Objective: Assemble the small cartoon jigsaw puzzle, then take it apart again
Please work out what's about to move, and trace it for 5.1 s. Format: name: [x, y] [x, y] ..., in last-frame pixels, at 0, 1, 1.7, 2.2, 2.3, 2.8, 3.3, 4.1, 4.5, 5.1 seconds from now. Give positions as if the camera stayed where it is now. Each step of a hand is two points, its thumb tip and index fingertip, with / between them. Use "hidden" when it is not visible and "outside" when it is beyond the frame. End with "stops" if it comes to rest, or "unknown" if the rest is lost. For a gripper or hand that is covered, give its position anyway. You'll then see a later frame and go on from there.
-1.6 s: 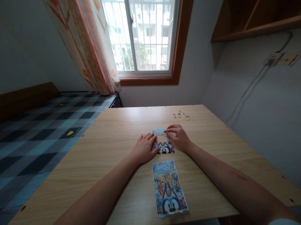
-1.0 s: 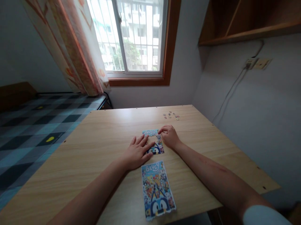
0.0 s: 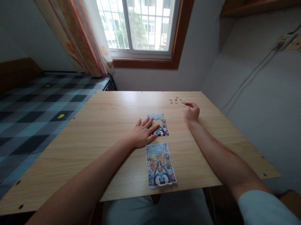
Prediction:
small pale jigsaw piece: [183, 106] [183, 106] [183, 106] [183, 106] [183, 106] [182, 105] [180, 107] [154, 116] [150, 120] [150, 122]
left hand: [157, 135]/[159, 125] [157, 135]/[159, 125] [142, 117]/[143, 113] [142, 118]/[143, 114] [143, 119]/[143, 114] [143, 121]/[143, 115] [143, 122]/[144, 116] [146, 126]/[148, 121] stops
right hand: [188, 107]/[185, 104] [184, 109]/[182, 105] [182, 108]/[186, 99] [186, 107]/[188, 100] [187, 107]/[188, 101] [182, 107]/[182, 106] [181, 108]/[180, 108] [155, 117]/[152, 117] [151, 121]/[149, 120] [157, 112]/[154, 111]

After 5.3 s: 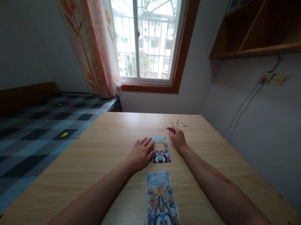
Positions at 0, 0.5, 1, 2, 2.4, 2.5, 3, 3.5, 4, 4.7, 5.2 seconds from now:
small colourful jigsaw piece: [173, 126] [173, 126] [173, 126] [173, 126] [173, 126] [173, 126] [173, 126] [173, 130] [167, 126] [157, 144] [158, 145]
right hand: [170, 131]/[166, 129] [173, 131]/[170, 129] [171, 133]/[168, 131] [189, 128]/[189, 122] [188, 127]/[188, 122] [186, 128]/[187, 122] [171, 131]/[172, 127] [173, 131]/[173, 131] [167, 127]/[168, 128] [159, 143]/[157, 143] [159, 143]/[157, 140]

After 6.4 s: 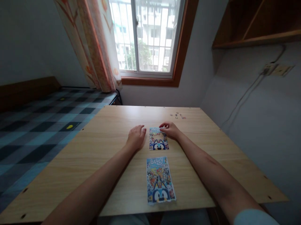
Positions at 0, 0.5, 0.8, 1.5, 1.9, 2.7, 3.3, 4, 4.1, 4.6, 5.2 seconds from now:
small colourful jigsaw piece: [176, 117] [176, 117] [176, 117] [176, 117] [176, 117] [176, 117] [173, 123] [160, 132] stops
left hand: [145, 129]/[145, 126] [146, 130]/[145, 127] [143, 123]/[143, 123] [134, 120]/[137, 122] [133, 120]/[136, 123] [135, 120]/[137, 124] [139, 121]/[141, 125] [153, 133]/[156, 134] [153, 134]/[156, 134] [153, 134]/[156, 135] [152, 130]/[155, 129]
right hand: [161, 130]/[159, 128] [161, 129]/[160, 128] [162, 126]/[161, 127] [168, 120]/[167, 120] [184, 116]/[185, 110] [175, 118]/[175, 118] [174, 124]/[174, 123] [161, 134]/[160, 132] [161, 134]/[160, 132] [160, 135]/[161, 133] [161, 132]/[166, 132]

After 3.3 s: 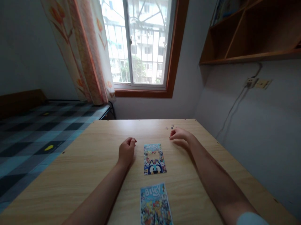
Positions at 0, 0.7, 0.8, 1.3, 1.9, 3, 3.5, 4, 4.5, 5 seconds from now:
small colourful jigsaw piece: [170, 138] [156, 151] [156, 151] [156, 153] [156, 153] hidden hidden hidden hidden hidden
left hand: [132, 140]/[135, 144] [149, 153]/[152, 154] [149, 154]/[152, 154] [149, 154]/[152, 154] [147, 150]/[150, 148] [147, 150]/[149, 148] stops
right hand: [171, 140]/[171, 139] [158, 153]/[156, 151] [158, 153]/[157, 150] [157, 154]/[158, 151] [158, 150]/[163, 150] [157, 152]/[167, 153] [154, 152]/[165, 152] [153, 151]/[165, 153] [172, 131]/[172, 129] [173, 133]/[173, 130]

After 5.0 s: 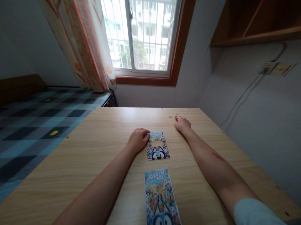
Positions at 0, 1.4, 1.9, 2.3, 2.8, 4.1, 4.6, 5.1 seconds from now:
small dark jigsaw piece: [176, 119] [176, 126] [174, 129] [165, 142] [158, 144] stops
left hand: [149, 135]/[150, 134] [150, 135]/[151, 135] [150, 136]/[152, 134] [150, 137]/[152, 133] [155, 149]/[155, 132] stops
right hand: [176, 121]/[176, 118] [178, 127]/[177, 125] [177, 131]/[176, 130] [168, 144]/[165, 142] [160, 144]/[160, 145] [158, 145]/[158, 145] [158, 145]/[157, 145] [158, 135]/[159, 136]

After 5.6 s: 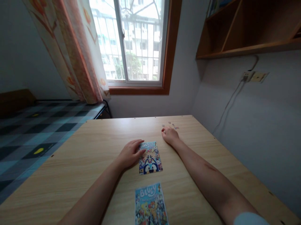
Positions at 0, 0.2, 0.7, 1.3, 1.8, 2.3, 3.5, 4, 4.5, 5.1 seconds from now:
small colourful jigsaw piece: [170, 122] [170, 122] hidden hidden [167, 132] [162, 138] [166, 142] [155, 147] [150, 153] [150, 153]
left hand: [145, 150]/[145, 142] [144, 150]/[144, 142] [144, 149]/[144, 142] [143, 149]/[144, 142] [143, 148]/[144, 142] [143, 148]/[144, 143] [145, 150]/[146, 145] [149, 157]/[148, 145] [149, 161]/[149, 146] [148, 158]/[148, 146]
right hand: [163, 132]/[162, 132] [164, 132]/[163, 131] [167, 130]/[169, 123] [167, 126]/[169, 121] [167, 130]/[165, 126] [169, 133]/[165, 129] [167, 143]/[166, 142] [155, 149]/[155, 147] [151, 154]/[150, 153] [152, 144]/[154, 144]

